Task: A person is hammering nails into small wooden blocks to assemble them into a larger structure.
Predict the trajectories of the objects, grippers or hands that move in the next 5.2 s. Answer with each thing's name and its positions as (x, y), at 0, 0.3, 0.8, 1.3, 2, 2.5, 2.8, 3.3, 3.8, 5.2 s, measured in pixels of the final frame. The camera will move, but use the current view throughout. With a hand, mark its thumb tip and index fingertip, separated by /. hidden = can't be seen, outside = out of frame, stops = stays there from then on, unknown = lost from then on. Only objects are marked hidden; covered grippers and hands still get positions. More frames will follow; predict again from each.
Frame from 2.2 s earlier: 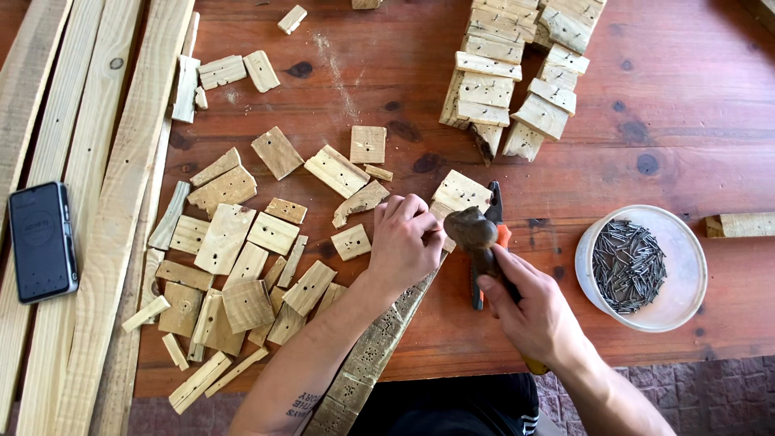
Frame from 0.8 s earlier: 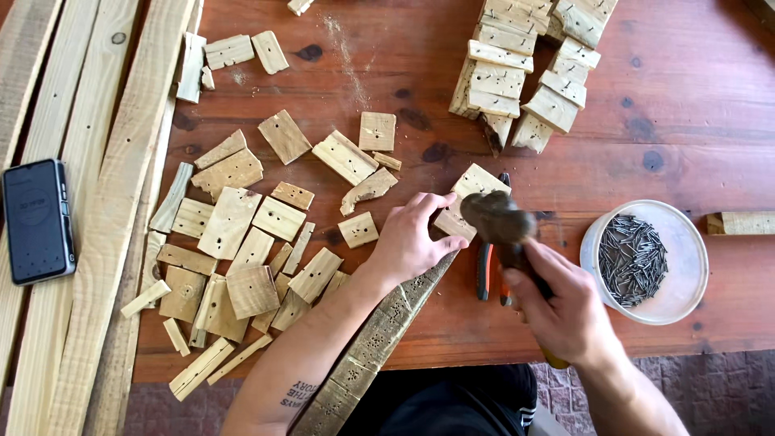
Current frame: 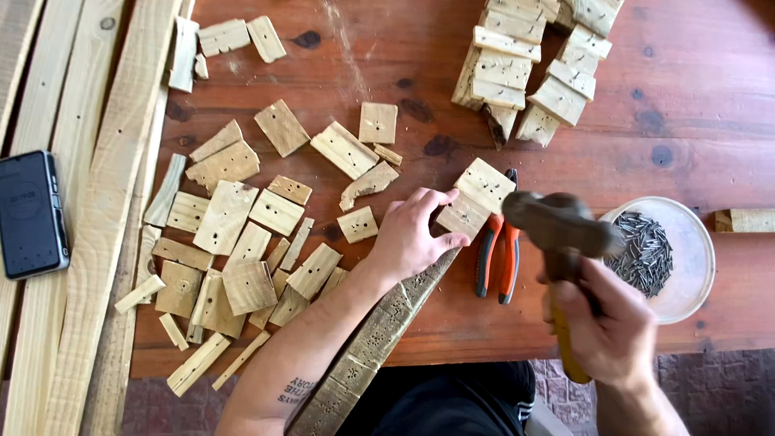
ball-peen hammer with yellow handle: (564, 272) (510, 264) (539, 258) (555, 236) stops
pale rectangular wooden block: (315, 271) (315, 271) (315, 271) (315, 271) (315, 271) (315, 271) (317, 270) (320, 269) (356, 273) (447, 246)
thin pale wooden strip: hidden hidden hidden (408, 226) (408, 226) (408, 226) (347, 204) (313, 196) stops
left hand: (468, 242)/(453, 192) (469, 243)/(453, 192) (469, 240)/(454, 194) (406, 210)/(409, 199) (378, 246)/(364, 228) (382, 265)/(380, 239) (327, 231)/(321, 232) (315, 292)/(302, 268) (343, 279)/(339, 259) (454, 288)/(461, 257)
right hand: (564, 285)/(547, 277) (508, 285)/(501, 256) (529, 270)/(539, 232) (545, 249)/(569, 218) (523, 253)/(537, 230) (488, 257)/(491, 239) (487, 257)/(487, 242) (402, 281)/(400, 274) (438, 286)/(437, 266) (552, 292)/(577, 262)

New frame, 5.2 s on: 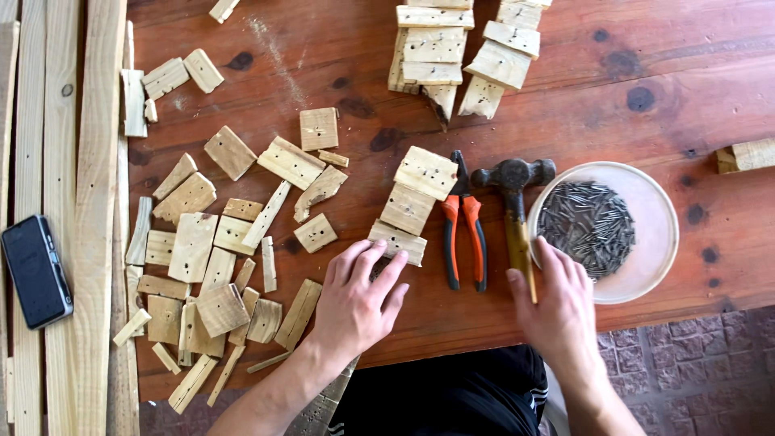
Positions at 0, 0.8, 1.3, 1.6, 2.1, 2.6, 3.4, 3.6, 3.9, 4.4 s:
pale rectangular wooden block: (397, 242) (402, 243) (404, 238) (411, 222) (413, 213) (406, 209) (398, 203) (406, 208) stops
left hand: (404, 285)/(404, 254) (410, 278)/(413, 252) (412, 270)/(416, 246) (416, 256)/(422, 232) (419, 253)/(422, 228) (411, 241)/(415, 232) (405, 242)/(415, 223) (402, 239)/(414, 217) stops
right hand: (514, 273)/(539, 237) (587, 258)/(587, 244) (546, 264)/(555, 262) (549, 258)/(558, 258) (525, 253)/(516, 252) (417, 216)/(426, 216) (410, 229)/(407, 215) (453, 273)/(443, 244) (468, 311)/(470, 297) (481, 240)/(522, 206)

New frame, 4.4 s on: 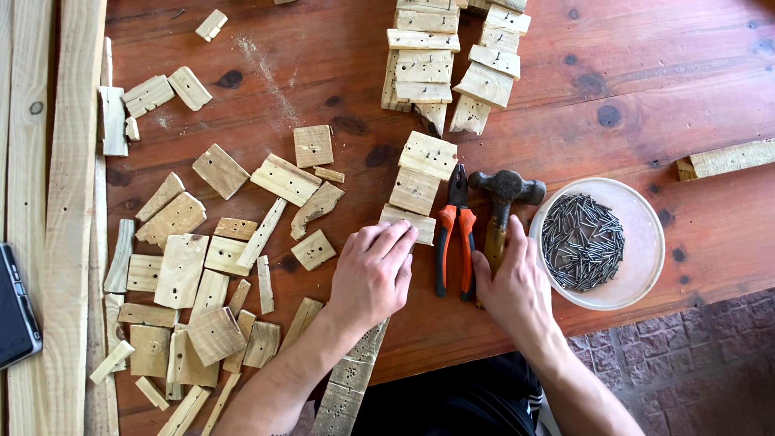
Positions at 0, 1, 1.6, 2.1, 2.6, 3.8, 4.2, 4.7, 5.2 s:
ball-peen hammer with yellow handle: (499, 224) (479, 249) (469, 257) (478, 261) (484, 264) (471, 257) (515, 262) (511, 234) (505, 234)
left hand: (408, 256)/(419, 232) (403, 257)/(413, 233) (402, 255)/(411, 232) (430, 299)/(422, 238) (397, 287)/(420, 241) (401, 291)/(424, 245) (420, 284)/(418, 236) (413, 277)/(411, 230) (275, 344)/(270, 340)
right hand: (478, 253)/(515, 219) (482, 254)/(457, 251) (467, 264)/(459, 284) (473, 270)/(469, 287) (480, 277)/(472, 287) (466, 269)/(469, 290) (511, 277)/(501, 274) (506, 253)/(525, 220) (504, 270)/(509, 237)

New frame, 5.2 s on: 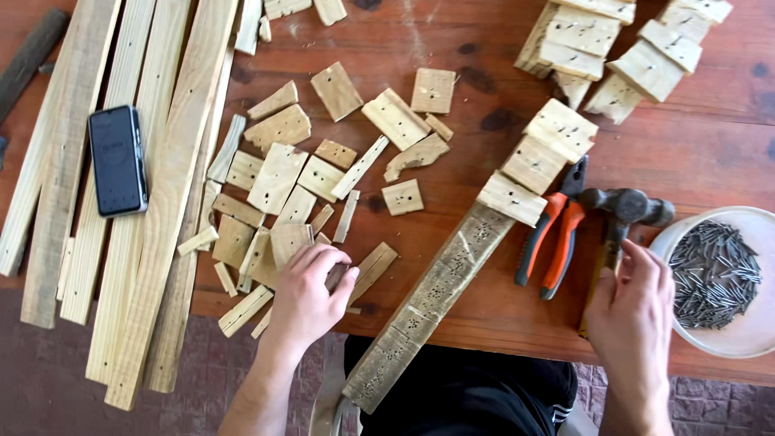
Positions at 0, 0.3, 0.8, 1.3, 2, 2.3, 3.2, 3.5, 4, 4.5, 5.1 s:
small brownish wooden block: (338, 274) (334, 266) (358, 261) (385, 253) (507, 223) stops
left hand: (353, 271)/(347, 266) (331, 288)/(319, 271) (350, 282)/(351, 257) (378, 266)/(373, 255) (509, 241)/(504, 222) (527, 255)/(505, 226) (516, 249)/(506, 231) stops
right hand: (610, 276)/(630, 243) (485, 268)/(489, 242) (382, 281)/(380, 266) (441, 274)/(437, 261) (554, 281)/(556, 258) (635, 294)/(665, 273) (704, 294)/(698, 286) (691, 299)/(668, 280) (665, 297)/(654, 288) (635, 311)/(644, 281) (652, 299)/(653, 298)

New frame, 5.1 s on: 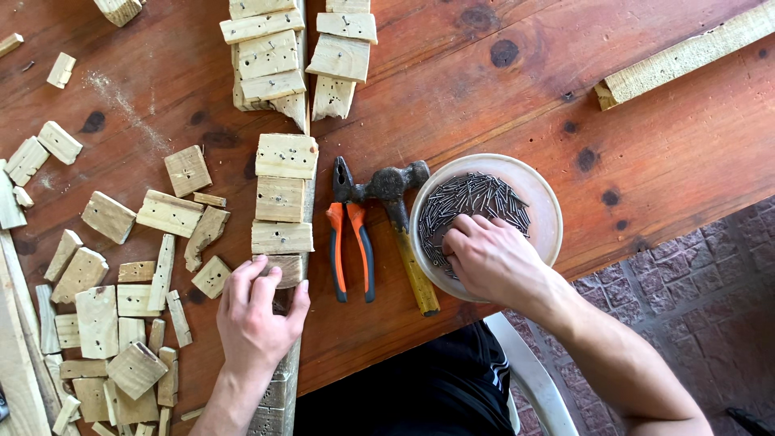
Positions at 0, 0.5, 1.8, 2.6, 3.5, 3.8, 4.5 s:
ball-peen hammer with yellow handle: (402, 230) (402, 230) (402, 230) (402, 230) (376, 244) (351, 260) (325, 285)
small brownish wooden block: (280, 270) (275, 271) (228, 281) (244, 278) (240, 279) (234, 286) (230, 286)
left hand: (302, 282)/(279, 273) (301, 282)/(276, 274) (290, 319)/(264, 282) (285, 313)/(267, 273) (281, 314)/(262, 271) (275, 317)/(257, 278) (278, 315)/(257, 278)
right hand: (449, 254)/(454, 251) (458, 241)/(448, 239) (244, 276)/(243, 274) (337, 268)/(344, 238) (339, 262)/(357, 185) (328, 267)/(321, 265) (287, 303)/(301, 323)

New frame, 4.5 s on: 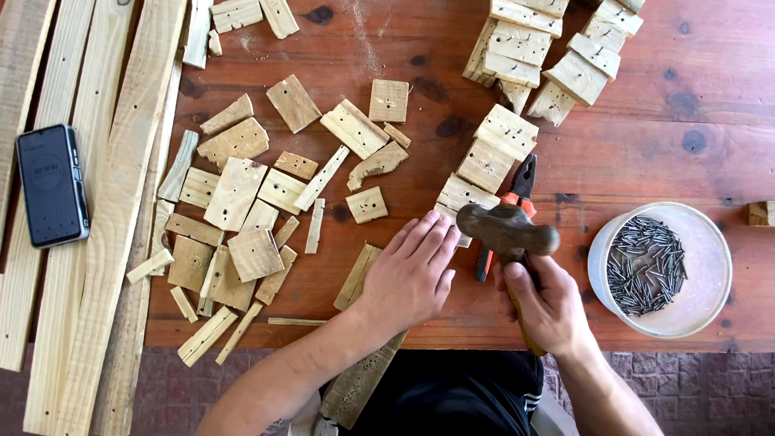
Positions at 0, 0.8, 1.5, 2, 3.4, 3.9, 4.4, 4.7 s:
ball-peen hammer with yellow handle: (515, 264) (500, 260) (521, 269) (534, 259) (554, 247) (517, 260) (627, 263) (533, 240)
small brownish wooden block: (451, 225) (454, 240) (447, 243) (450, 242) stops
long dark plank with nail holes: (385, 348) (385, 348) (385, 348) (385, 348) (431, 261) stops
left hand: (452, 271)/(457, 230) (438, 300)/(464, 247) (439, 306)/(464, 249) (442, 296)/(463, 246) (410, 323)/(436, 275) (414, 322)/(435, 273) (413, 323)/(436, 276) (417, 329)/(435, 273)
right hand: (506, 264)/(496, 286) (485, 255)/(485, 266) (518, 270)/(507, 286) (534, 254)/(524, 271) (556, 245)/(538, 253) (516, 260)/(510, 277) (660, 286)/(598, 245) (528, 237)/(531, 261)

